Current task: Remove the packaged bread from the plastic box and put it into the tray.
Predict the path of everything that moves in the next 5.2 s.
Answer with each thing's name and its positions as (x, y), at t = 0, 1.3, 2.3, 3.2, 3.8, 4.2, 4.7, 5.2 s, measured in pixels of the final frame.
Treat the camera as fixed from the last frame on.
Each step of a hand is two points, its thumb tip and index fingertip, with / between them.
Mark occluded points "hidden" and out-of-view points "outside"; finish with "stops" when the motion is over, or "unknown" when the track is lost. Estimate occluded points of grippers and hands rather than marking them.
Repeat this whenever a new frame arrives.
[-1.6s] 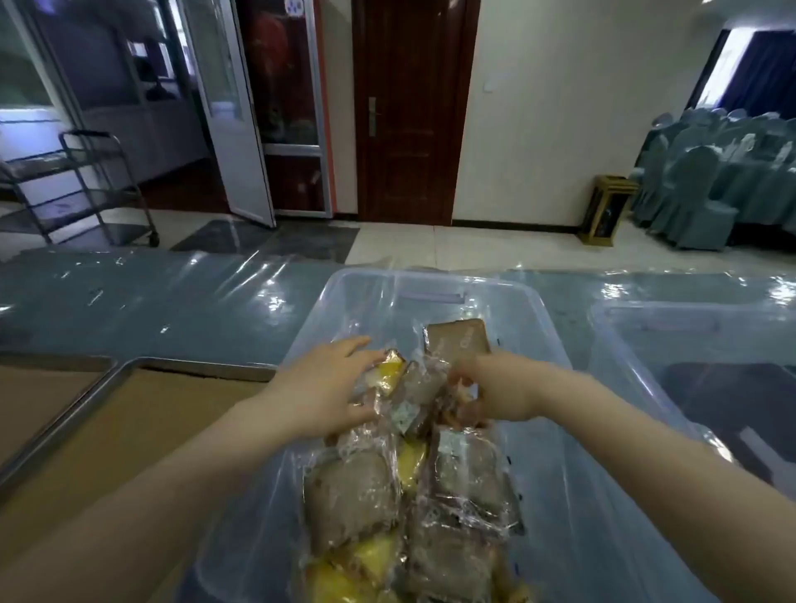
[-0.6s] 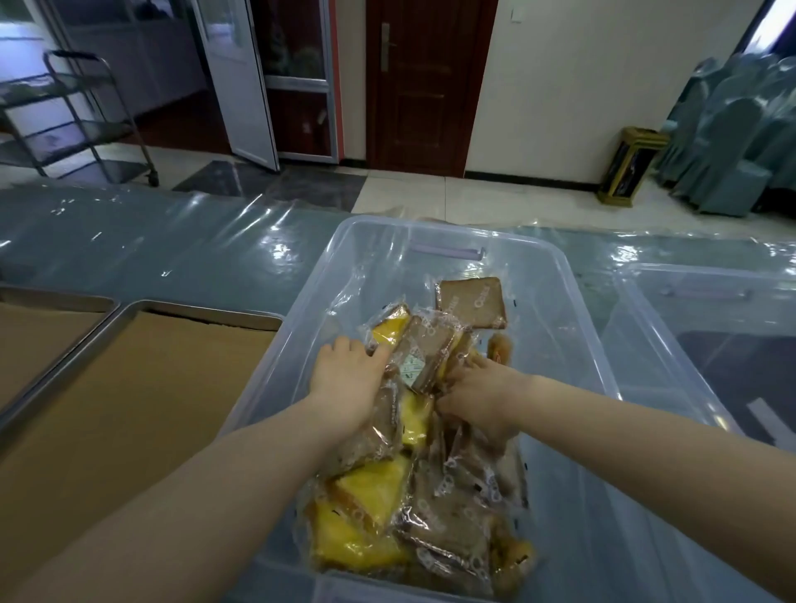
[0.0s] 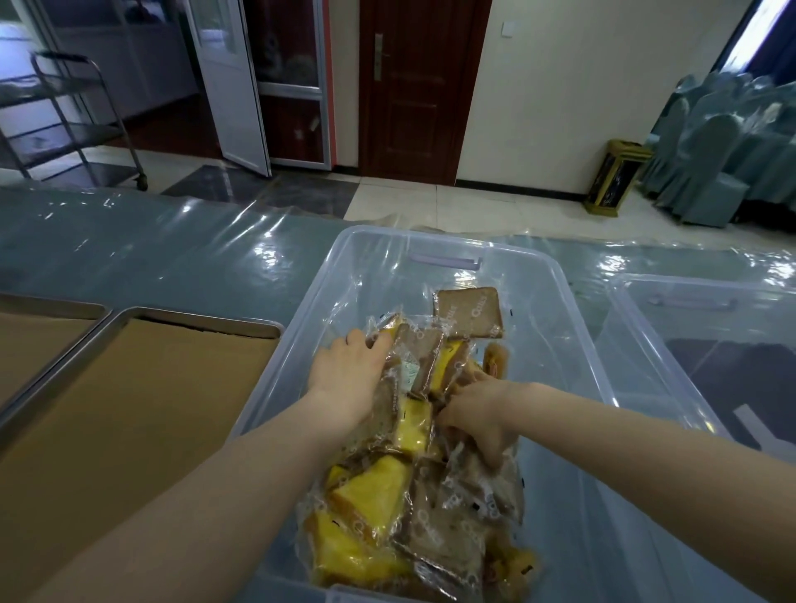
bunch of wrapped brown bread slices: (420, 410) (415, 347) outside (37, 503) (22, 537) stops
pair of wrapped brown bread slices: (442, 528) (442, 528) (442, 528) (442, 528) (442, 528) (442, 528) (433, 502) (444, 335)
left hand: (360, 388)/(380, 330) (358, 362)/(379, 305) outside (33, 579)/(32, 496) outside (123, 425)/(144, 360) (339, 444)/(334, 351) (328, 436)/(332, 354)
right hand: (488, 467)/(456, 431) (444, 333)/(443, 309) outside/(7, 310) (46, 597)/(70, 492) (26, 435)/(50, 388) (252, 396)/(256, 363) (428, 511)/(429, 431) (448, 360)/(460, 310)

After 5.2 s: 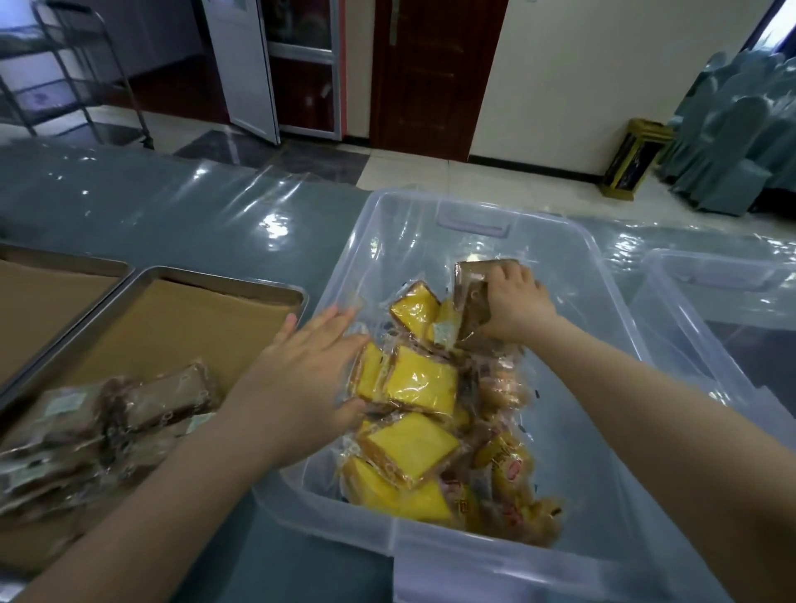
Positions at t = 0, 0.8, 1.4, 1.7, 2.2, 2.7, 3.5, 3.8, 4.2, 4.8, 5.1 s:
pair of wrapped brown bread slices: (476, 302) (457, 304) (44, 245) outside (53, 435) (98, 445) stops
bunch of wrapped yellow bread slices: (417, 370) (417, 370) (417, 370) (417, 370) (417, 370) (417, 370) (417, 370) (417, 370) (417, 370) (417, 370) (427, 401)
left hand: (374, 389)/(378, 311) (369, 384)/(379, 313) (102, 276)/(76, 208) outside (18, 427)/(5, 387) (49, 367)/(23, 286) (386, 368)/(367, 266) (385, 382)/(381, 294) (378, 375)/(380, 298) (383, 376)/(387, 302) (381, 379)/(385, 308)
right hand: (478, 328)/(492, 279) (475, 296)/(480, 276) (85, 197)/(190, 137) (38, 349)/(93, 281) (116, 416)/(175, 378) (80, 359)/(108, 297) (447, 390)/(440, 363) (434, 450)/(391, 417) (411, 487)/(367, 420) (418, 512)/(385, 437) (424, 457)/(412, 382)

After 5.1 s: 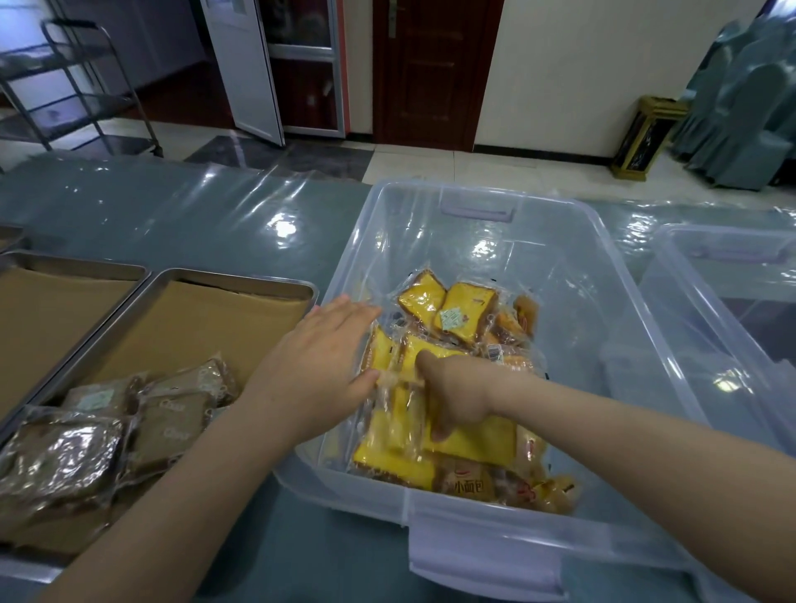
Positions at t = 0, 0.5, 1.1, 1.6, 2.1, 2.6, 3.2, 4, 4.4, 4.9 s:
bunch of wrapped yellow bread slices: (435, 385) (456, 352) (465, 343) (470, 324) (455, 321) (440, 320) (444, 323) (407, 207) outside outside
left hand: (387, 362)/(387, 293) (422, 319)/(423, 304) (412, 375)/(412, 322) (413, 316)/(426, 287) (412, 327)/(419, 287) (408, 326)/(406, 288) (407, 325)/(406, 292) (333, 213)/(351, 139) outside outside
right hand: (434, 439)/(419, 367) (490, 339)/(497, 309) (510, 341)/(507, 314) (516, 324)/(514, 321) (477, 304)/(487, 284) (428, 302)/(411, 272) (441, 298)/(428, 280) (469, 194)/(458, 147) (95, 211)/(53, 154) outside

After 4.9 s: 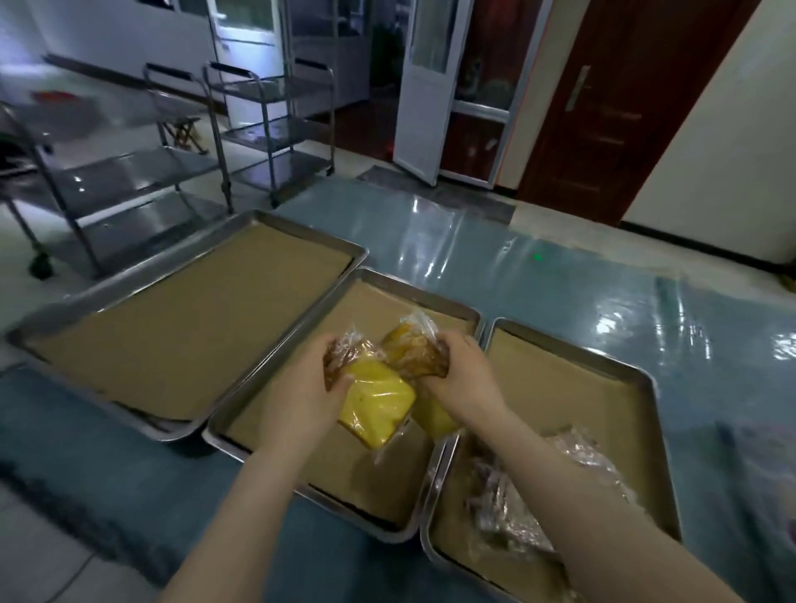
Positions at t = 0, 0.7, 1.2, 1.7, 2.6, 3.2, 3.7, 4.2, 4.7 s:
bunch of wrapped yellow bread slices: (388, 379) (357, 408) (365, 422) stops
pair of wrapped yellow bread slices: outside outside outside outside outside outside outside outside (538, 380)
left hand: (352, 375)/(341, 336) (320, 410)/(281, 353) (390, 425)/(391, 371) (658, 445)/(676, 395) outside outside outside outside (531, 403)/(513, 362)
right hand: (417, 376)/(428, 338) (382, 425)/(413, 364) (420, 403)/(429, 364) outside/(773, 403) outside outside outside outside (565, 427)/(590, 371)

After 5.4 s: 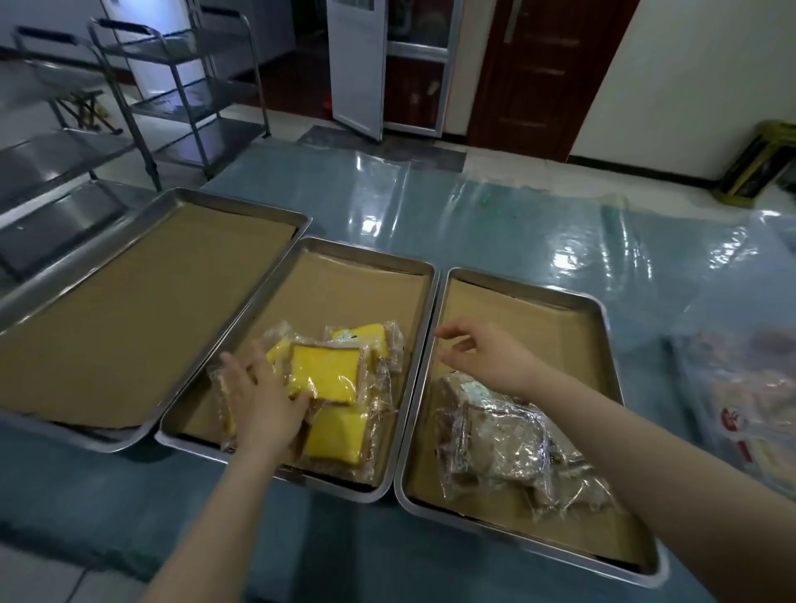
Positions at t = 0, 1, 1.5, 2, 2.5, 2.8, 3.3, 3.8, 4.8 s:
left hand: (307, 389)/(252, 340) outside outside outside outside outside (784, 490)/(777, 444) (795, 421)/(784, 421) outside
right hand: (434, 350)/(430, 332) outside outside outside outside outside outside outside outside

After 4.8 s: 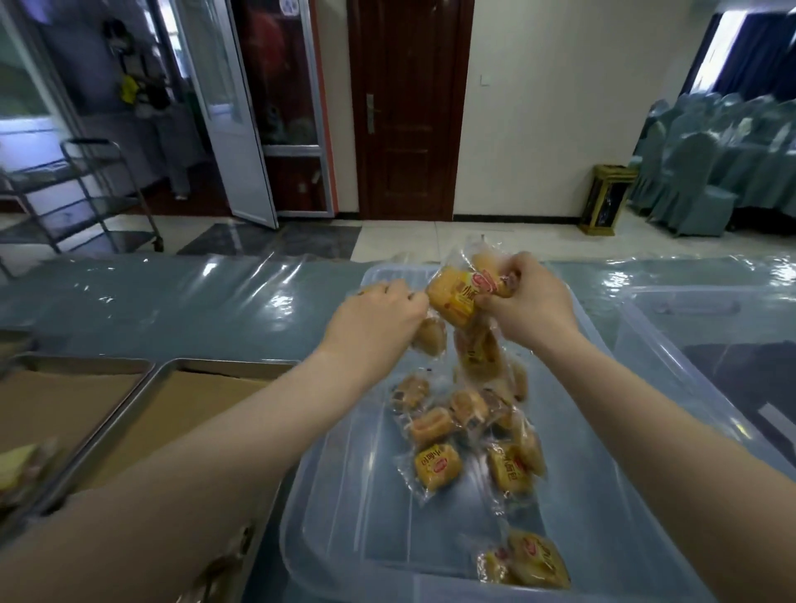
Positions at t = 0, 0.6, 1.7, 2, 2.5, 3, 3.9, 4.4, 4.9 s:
bunch of small wrapped buns: (463, 305) outside outside outside outside outside hidden hidden hidden
left hand: (390, 308)/(411, 296) outside outside outside outside outside (183, 403)/(204, 364) (384, 397)/(403, 346) (391, 412)/(401, 356)
right hand: (479, 293)/(494, 275) outside outside outside outside outside (334, 415)/(326, 396) (500, 512)/(488, 467) (526, 582)/(459, 545)

